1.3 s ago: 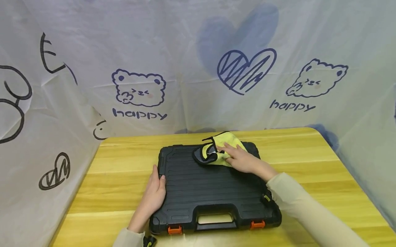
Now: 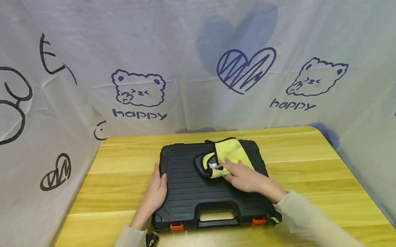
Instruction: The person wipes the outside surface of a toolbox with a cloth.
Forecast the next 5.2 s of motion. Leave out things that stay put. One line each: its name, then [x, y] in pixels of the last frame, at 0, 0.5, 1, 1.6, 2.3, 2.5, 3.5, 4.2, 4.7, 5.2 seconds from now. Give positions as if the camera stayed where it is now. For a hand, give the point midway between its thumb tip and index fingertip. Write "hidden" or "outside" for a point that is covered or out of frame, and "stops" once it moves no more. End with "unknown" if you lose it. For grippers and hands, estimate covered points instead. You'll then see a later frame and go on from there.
yellow cloth with black trim: [225, 159] [218, 180] [216, 181] [216, 185] [230, 172] [236, 158] [252, 165] [247, 200] [206, 219] [182, 222]
right hand: [217, 166] [208, 192] [210, 190] [211, 192] [234, 170] [239, 157] [248, 170] [237, 206] [197, 229] [167, 242]

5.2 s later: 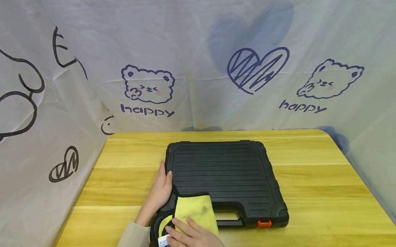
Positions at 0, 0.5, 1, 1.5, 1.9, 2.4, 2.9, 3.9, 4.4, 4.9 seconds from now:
yellow cloth with black trim: [187, 221] [207, 213] [230, 198] [216, 131] [174, 137] [173, 149] [202, 144] [247, 139] [257, 147] [264, 159]
right hand: [172, 240] [197, 239] [229, 192] [217, 127] [176, 134] [177, 142] [208, 139] [252, 139] [260, 146] [265, 160]

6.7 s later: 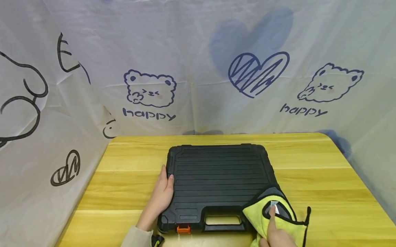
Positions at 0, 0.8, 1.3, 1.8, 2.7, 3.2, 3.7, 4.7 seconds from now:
yellow cloth with black trim: [275, 219] [221, 220] [185, 221] [204, 220] [244, 209] [228, 206] [230, 202] [217, 205]

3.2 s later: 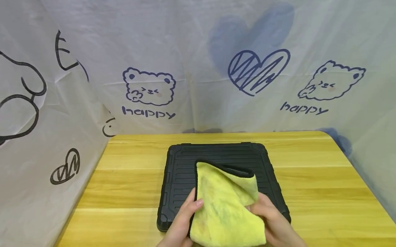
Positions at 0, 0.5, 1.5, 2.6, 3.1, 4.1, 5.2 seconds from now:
yellow cloth with black trim: [227, 204] [229, 201] [217, 204] [158, 159] [167, 155] [166, 170] [163, 201]
left hand: [204, 186] [208, 194] [201, 190] [155, 152] [169, 144] [167, 164] [163, 200]

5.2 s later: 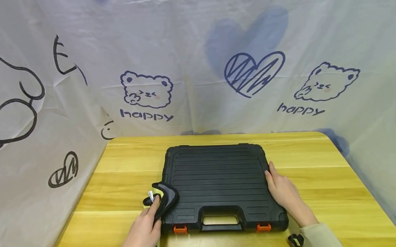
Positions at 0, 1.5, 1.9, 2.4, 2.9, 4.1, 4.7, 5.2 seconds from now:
yellow cloth with black trim: [161, 202] [159, 159] [189, 176] [210, 203] [209, 209] hidden [300, 176] [300, 178]
left hand: [161, 202] [150, 149] [173, 165] [195, 183] [191, 185] [197, 193] [190, 193] [169, 189]
right hand: [263, 165] [257, 164] [229, 170] [220, 188] [226, 201] unknown

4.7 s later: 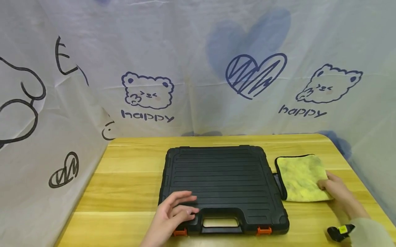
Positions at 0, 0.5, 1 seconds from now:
left hand: [190, 195] [169, 191] [167, 193]
right hand: [306, 176] [303, 165] [274, 174]

